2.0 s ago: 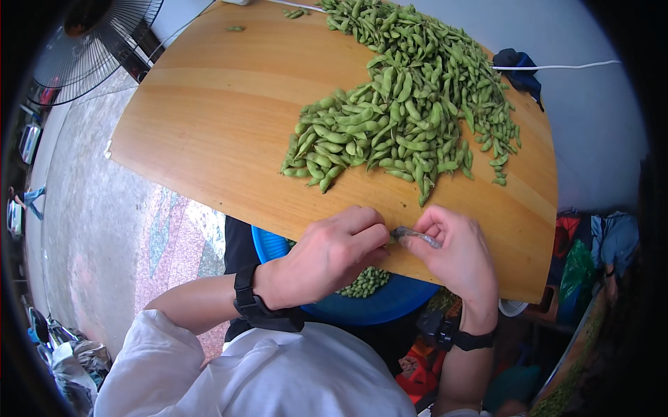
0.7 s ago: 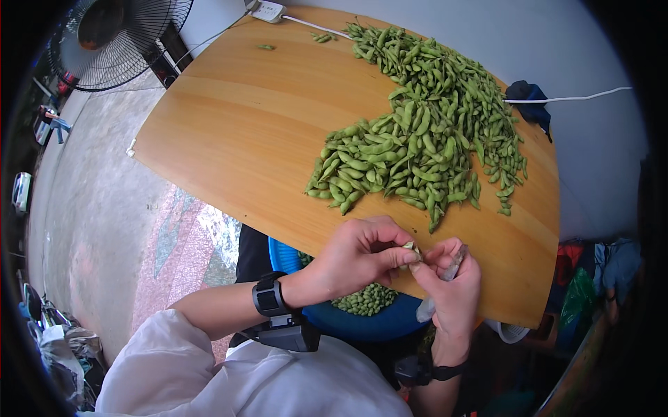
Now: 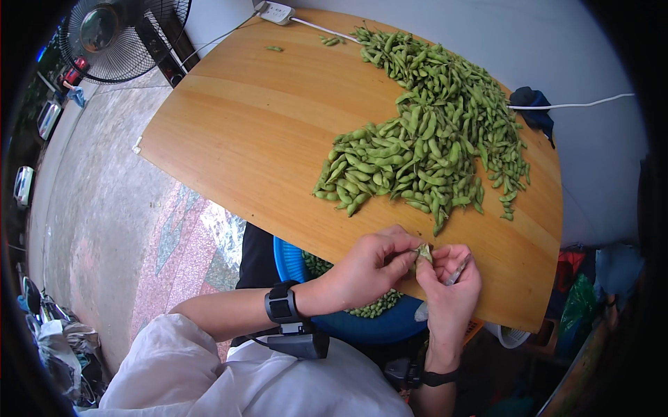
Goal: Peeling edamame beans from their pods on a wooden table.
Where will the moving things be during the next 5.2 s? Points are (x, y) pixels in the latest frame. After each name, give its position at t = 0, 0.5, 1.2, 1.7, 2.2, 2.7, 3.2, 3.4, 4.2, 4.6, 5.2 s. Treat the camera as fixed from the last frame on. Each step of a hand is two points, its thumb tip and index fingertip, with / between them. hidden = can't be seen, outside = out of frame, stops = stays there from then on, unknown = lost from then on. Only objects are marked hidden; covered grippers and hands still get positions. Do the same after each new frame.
small metal blade with wrapped handle: (449, 277) (446, 288) (499, 350) (464, 320) (448, 288) (453, 291) (446, 290) (446, 288) (439, 285) (436, 284) (449, 298)
green edamame pod: (423, 254) (404, 268) hidden hidden hidden hidden hidden hidden hidden hidden hidden
left hand: (415, 258)/(424, 249) (392, 280)/(411, 265) (412, 235)/(433, 217) (394, 251)/(404, 239) (401, 245)/(405, 234) (405, 291)/(415, 279) (413, 297)/(432, 275) (413, 298)/(429, 277) (420, 298)/(424, 286) (405, 297)/(408, 284) (401, 293)/(419, 279)
right hand: (418, 258)/(435, 254) (410, 272)/(423, 262) (485, 351)/(490, 344) (440, 323)/(456, 308) (433, 283)/(440, 273) (440, 293)/(447, 280) (434, 289)/(440, 282) (431, 288)/(438, 284) (431, 286)/(444, 286) (430, 287)/(443, 287) (421, 300)/(432, 293)

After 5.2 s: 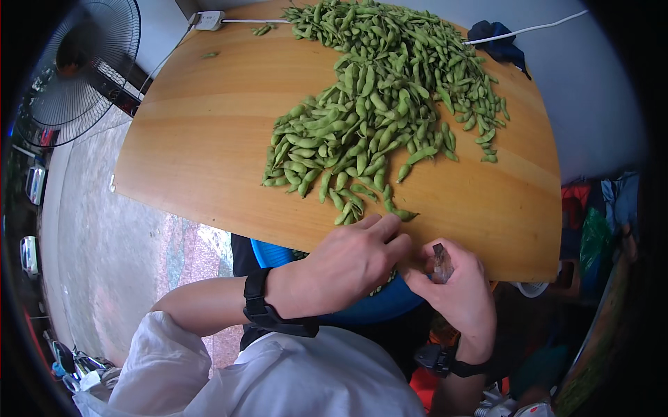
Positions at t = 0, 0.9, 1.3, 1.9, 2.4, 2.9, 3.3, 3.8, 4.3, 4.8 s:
small metal blade with wrapped handle: (440, 264) (445, 270) (506, 302) (454, 252) (451, 249) (441, 242) (442, 240) (453, 242) (525, 304) (463, 254)
curved green edamame pod: (403, 214) (403, 214) (414, 227) (429, 246) (428, 245) (434, 242) (432, 245) (426, 245) (490, 295) hidden
short green edamame pod: (403, 173) (403, 173) (403, 173) (403, 173) (403, 173) (403, 173) (403, 173) (403, 173) (412, 203) (420, 232)
left hand: (384, 267)/(398, 249) (375, 282)/(384, 269) (405, 221)/(408, 213) (407, 251)/(421, 234) (399, 250)/(423, 232) (401, 257)/(423, 237) (407, 255)/(417, 242) (416, 246)/(419, 232) (412, 191)/(408, 182) (410, 235)/(419, 227)
right hand: (407, 271)/(420, 260) (428, 272)/(433, 262) (489, 305)/(501, 290) (444, 251)/(448, 241) (440, 249)/(446, 244) (437, 245)/(449, 247) (440, 245)/(448, 243) (432, 250)/(437, 242) (505, 308)/(509, 302) (453, 254)/(457, 242)

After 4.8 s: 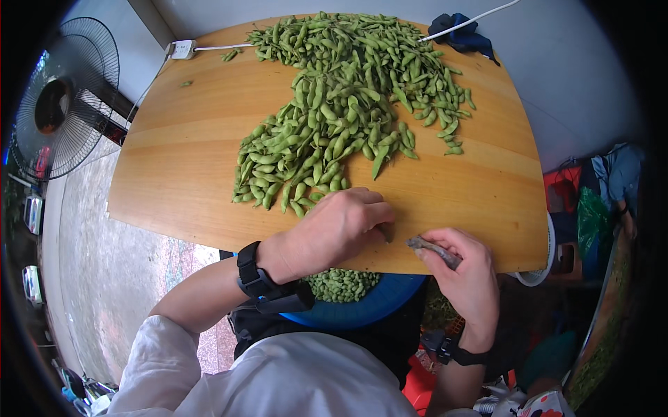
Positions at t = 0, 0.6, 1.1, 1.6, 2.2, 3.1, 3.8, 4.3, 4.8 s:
small metal blade with wrapped handle: (434, 250) (417, 237) (420, 239) (419, 237) (412, 242) (436, 246) (511, 288) (443, 267) (412, 260)
long green edamame pod: (380, 160) (380, 160) (380, 160) (380, 160) (380, 160) (380, 160) (380, 160) (380, 212) (377, 262)
left hand: (377, 237)/(384, 228) (376, 240)/(382, 233) (376, 241)/(379, 234) (376, 258)/(381, 244) (380, 256)/(380, 236) (384, 247)/(388, 231) (386, 221)/(380, 206) (363, 268)/(375, 252) (377, 271)/(375, 251)
right hand: (423, 251)/(428, 239) (407, 238)/(415, 237) (408, 239)/(417, 239) (409, 238)/(417, 238) (390, 245)/(402, 235) (401, 237)/(401, 228) (487, 293)/(489, 286) (432, 270)/(436, 258) (403, 262)/(406, 256)

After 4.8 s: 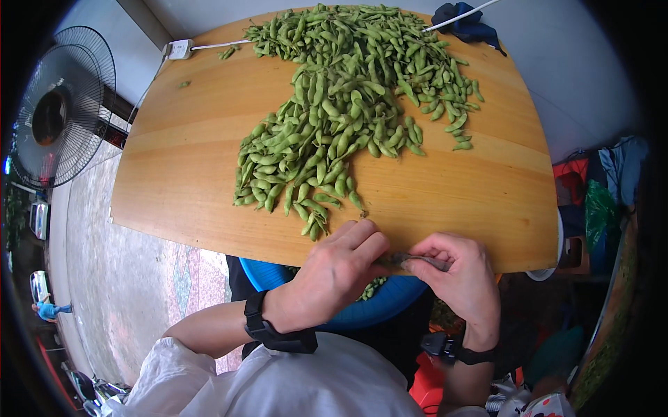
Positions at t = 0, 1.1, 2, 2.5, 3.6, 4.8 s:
small metal blade with wrapped handle: (420, 261) (412, 258) (425, 264) (427, 259) (427, 269) (427, 276)
left hand: (384, 272)/(382, 253) (371, 283)/(375, 274) (382, 282)/(380, 271) (379, 284)/(383, 265) (375, 288)/(382, 269) (380, 281)/(387, 268)
right hand: (410, 262)/(414, 256) (407, 261)/(422, 257) (399, 272)/(411, 260) (394, 266)/(406, 259) (394, 273)/(406, 261) (401, 278)/(410, 270)

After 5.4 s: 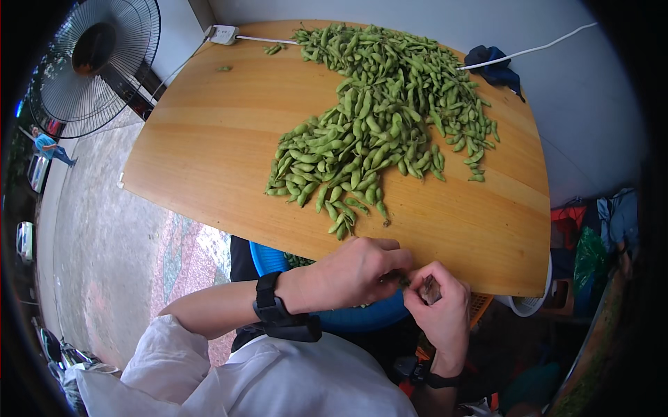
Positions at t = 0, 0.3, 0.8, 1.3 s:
small metal blade with wrapped handle: (429, 290) (431, 291) (507, 322) (458, 285)
left hand: (393, 282)/(401, 271) (392, 285)/(405, 273) (383, 250)/(386, 237) (377, 276)/(389, 263)
right hand: (408, 287)/(417, 281) (409, 288)/(419, 283) (493, 321)/(497, 320) (440, 290)/(451, 271)

